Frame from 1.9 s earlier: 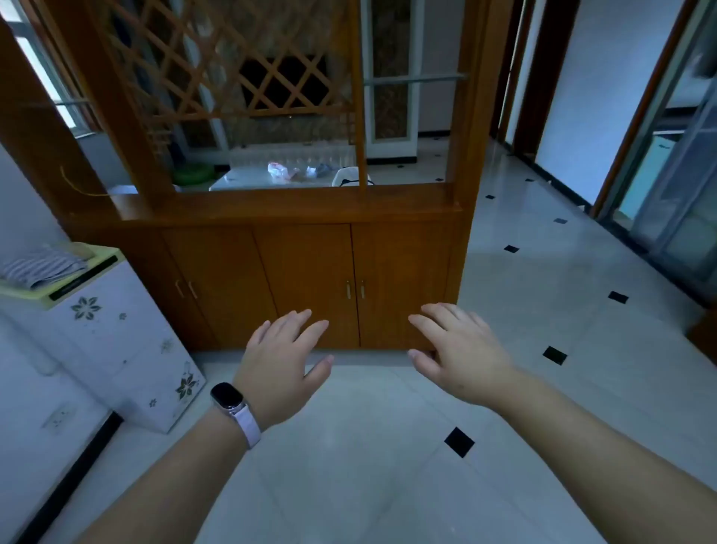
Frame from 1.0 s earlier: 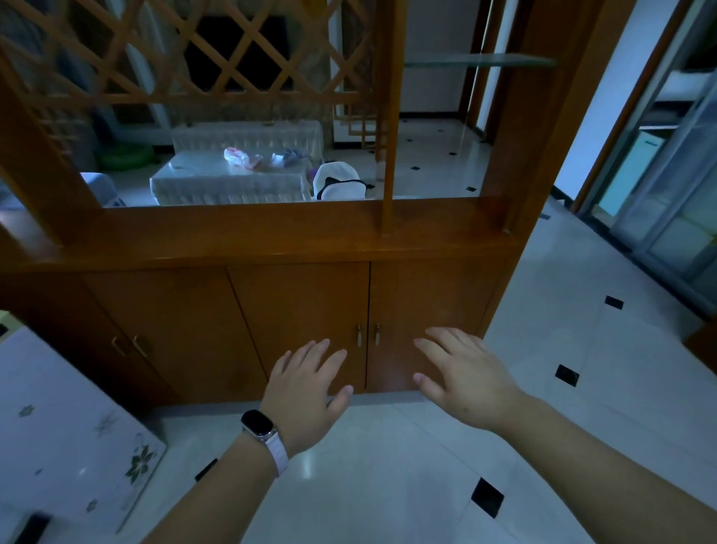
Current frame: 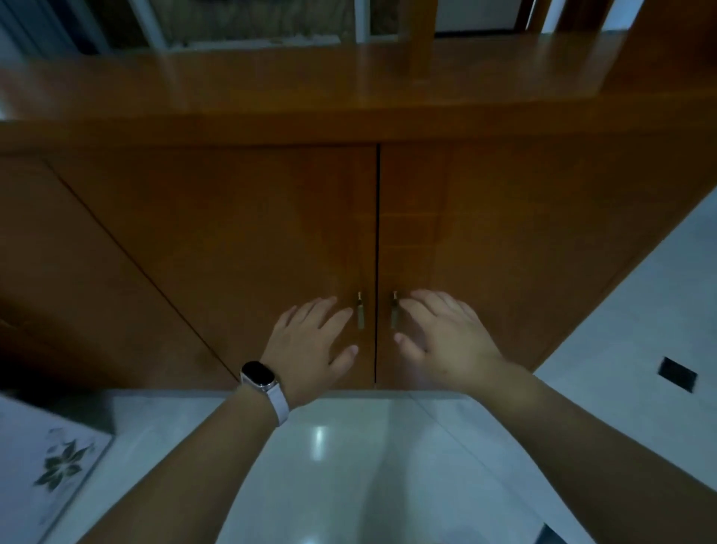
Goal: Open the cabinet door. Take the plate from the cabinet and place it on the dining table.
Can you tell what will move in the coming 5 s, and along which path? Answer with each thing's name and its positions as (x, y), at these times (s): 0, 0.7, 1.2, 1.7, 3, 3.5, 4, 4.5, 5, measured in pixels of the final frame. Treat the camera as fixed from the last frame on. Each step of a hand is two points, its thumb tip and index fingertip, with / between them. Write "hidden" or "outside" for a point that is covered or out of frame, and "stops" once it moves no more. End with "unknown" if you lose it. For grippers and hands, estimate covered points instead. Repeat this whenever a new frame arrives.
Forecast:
brown wooden cabinet door: (258, 269) (265, 254) (263, 280) (257, 335) (86, 419) (140, 324) stops
brown wooden cabinet door: (499, 264) (492, 248) (508, 277) (526, 329) (628, 386) (612, 387) (623, 387) stops
left hand: (355, 346)/(349, 312) (372, 319)/(357, 297) (357, 353)/(357, 353) (337, 447)/(313, 446) outside/(63, 542) outside (309, 480)/(310, 439) (347, 400)/(345, 372) (318, 342)/(314, 318)
right hand: (397, 330)/(400, 292) (383, 321)/(395, 301) (407, 368)/(408, 365) (417, 441)/(451, 430) outside outside (446, 478)/(462, 434) (406, 394)/(413, 365) (357, 334)/(361, 310)

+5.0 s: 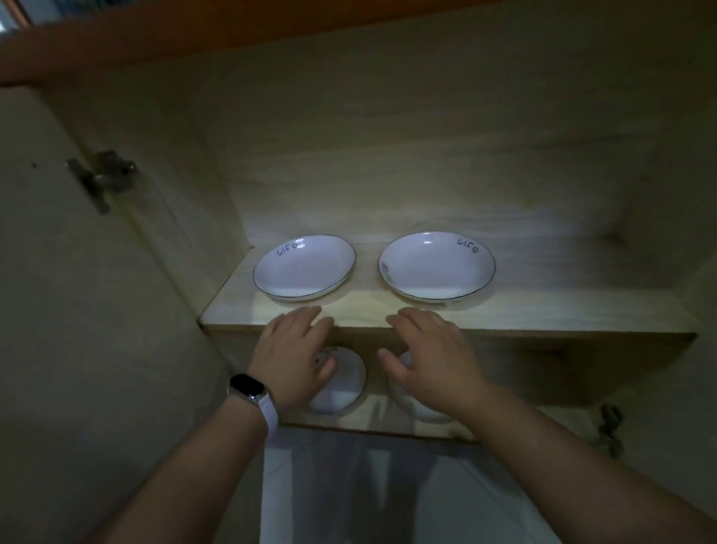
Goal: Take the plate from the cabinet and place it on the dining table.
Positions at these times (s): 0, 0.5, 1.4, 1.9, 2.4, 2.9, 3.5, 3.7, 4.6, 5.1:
white plate with Life lettering: (305, 267) (305, 267) (305, 269) (305, 266) (297, 271) (317, 289) (325, 245) (312, 188) outside hidden
left hand: (329, 362)/(327, 330) (274, 329)/(269, 303) (258, 278)/(260, 287) (257, 282)/(263, 283) (251, 291)/(260, 270) (274, 314)/(265, 293) (255, 279)/(241, 229) (216, 229)/(198, 162) outside unknown
right hand: (381, 350)/(389, 321) (336, 314)/(347, 291) (341, 274)/(344, 282) (345, 276)/(343, 275) (345, 275)/(340, 282) (364, 296)/(355, 287) (397, 258)/(389, 214) (409, 200)/(397, 145) outside unknown

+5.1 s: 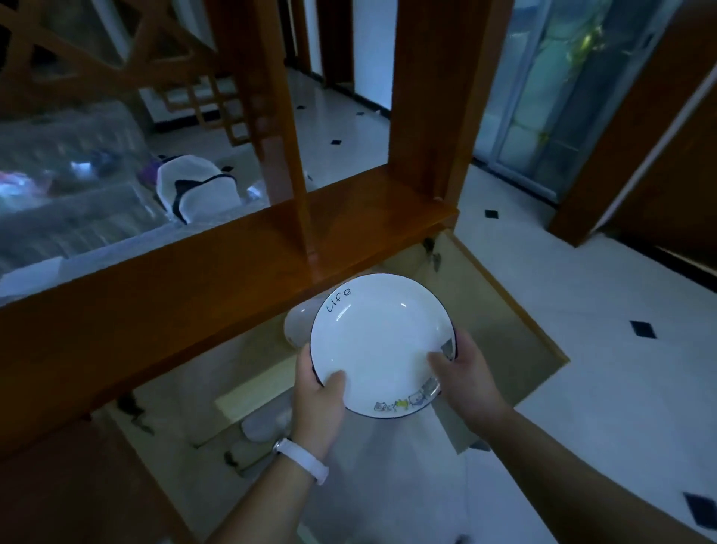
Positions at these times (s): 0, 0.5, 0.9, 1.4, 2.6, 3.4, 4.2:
white plate with Life lettering: (383, 345) (577, 453) outside hidden hidden hidden hidden
left hand: (341, 377)/(331, 338) (497, 459)/(510, 412) outside unknown
right hand: (437, 360)/(422, 330) (662, 521)/(655, 471) outside unknown

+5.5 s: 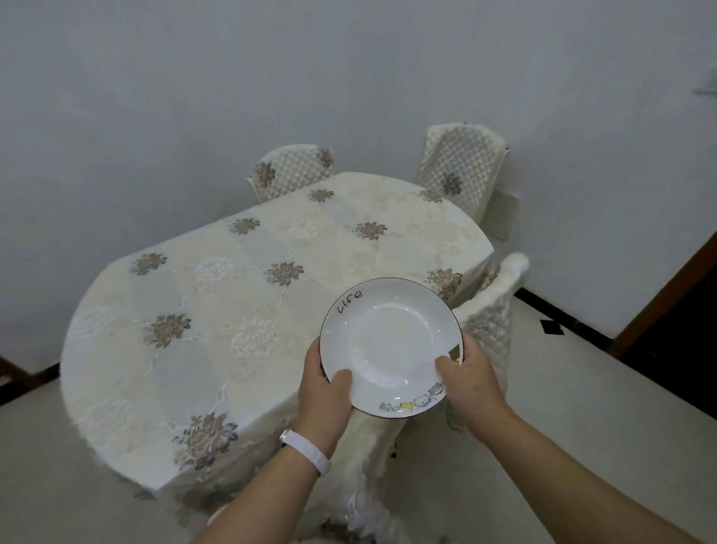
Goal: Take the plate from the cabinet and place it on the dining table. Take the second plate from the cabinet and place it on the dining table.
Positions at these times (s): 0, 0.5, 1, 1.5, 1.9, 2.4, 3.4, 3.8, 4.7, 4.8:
white plate with Life lettering: (392, 348) (366, 324) (296, 341) (271, 342) (264, 351) stops
left hand: (348, 376)/(336, 331) (332, 361)/(312, 326) (268, 380)/(248, 353) (247, 374)/(230, 360) (243, 380)/(225, 372) (243, 381)/(225, 373) (224, 365)/(205, 361) (218, 378)/(194, 371) outside outside
right hand: (441, 362)/(433, 334) (411, 325)/(398, 308) (335, 333)/(323, 318) (305, 331)/(301, 323) (295, 341)/(292, 332) (291, 344)/(295, 339) (283, 329)/(276, 315) (268, 337)/(259, 325) outside/(190, 543) outside

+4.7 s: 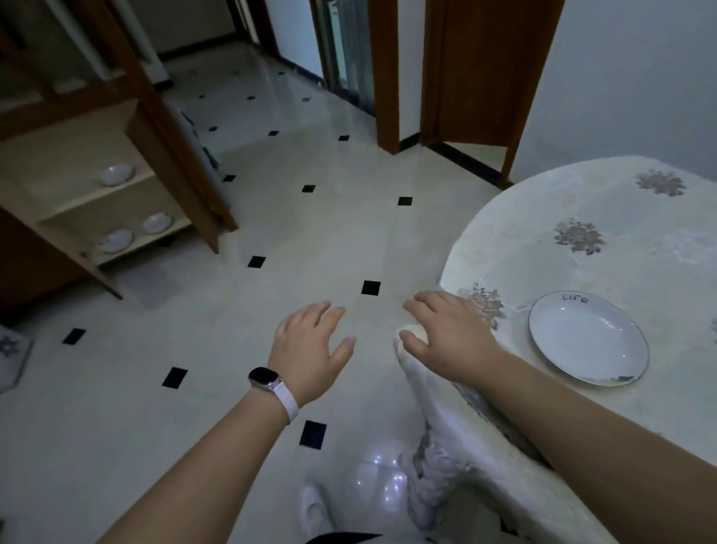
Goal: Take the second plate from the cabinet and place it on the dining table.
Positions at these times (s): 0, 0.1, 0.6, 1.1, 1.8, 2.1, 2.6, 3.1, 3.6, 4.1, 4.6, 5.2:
left hand: (349, 339)/(338, 312) (318, 341)/(309, 316) (144, 333)/(148, 318) (33, 338)/(35, 324) (32, 251)/(30, 248) (30, 223)/(27, 222) (13, 212)/(13, 210) outside (1, 166)/(5, 162) (35, 140)/(38, 142) (60, 146)/(65, 149) (106, 181)/(106, 181)
right hand: (405, 333)/(410, 312) (372, 333)/(378, 308) (188, 315)/(202, 294) (72, 314)/(86, 295) (69, 233)/(77, 224) (65, 208)/(72, 201) (42, 196)/(51, 190) (16, 170)/(29, 166) (25, 156)/(38, 153) (50, 135)/(62, 137) (79, 140)/(89, 141) (120, 170)/(128, 170)

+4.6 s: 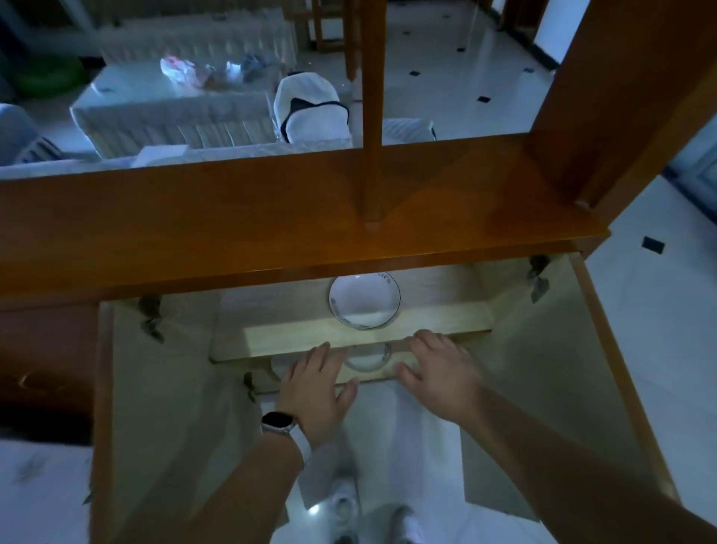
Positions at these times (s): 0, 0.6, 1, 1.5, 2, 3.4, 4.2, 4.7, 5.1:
white plate with Life lettering: (364, 298) (364, 298) (365, 301) (365, 299) (361, 299) (393, 356) (392, 369) (421, 462) outside
left hand: (354, 380)/(344, 351) (352, 341)/(344, 328) (339, 311)/(328, 308) (339, 303)/(336, 307) (334, 310)/(337, 297) (350, 377)/(351, 340) (330, 404)/(326, 358) (334, 478)/(343, 447) outside
right hand: (400, 365)/(406, 345) (388, 332)/(394, 324) (393, 310)/(401, 304) (391, 299)/(391, 304) (383, 309)/(381, 292) (438, 373)/(430, 342) (464, 401)/(444, 345) outside/(497, 479) outside

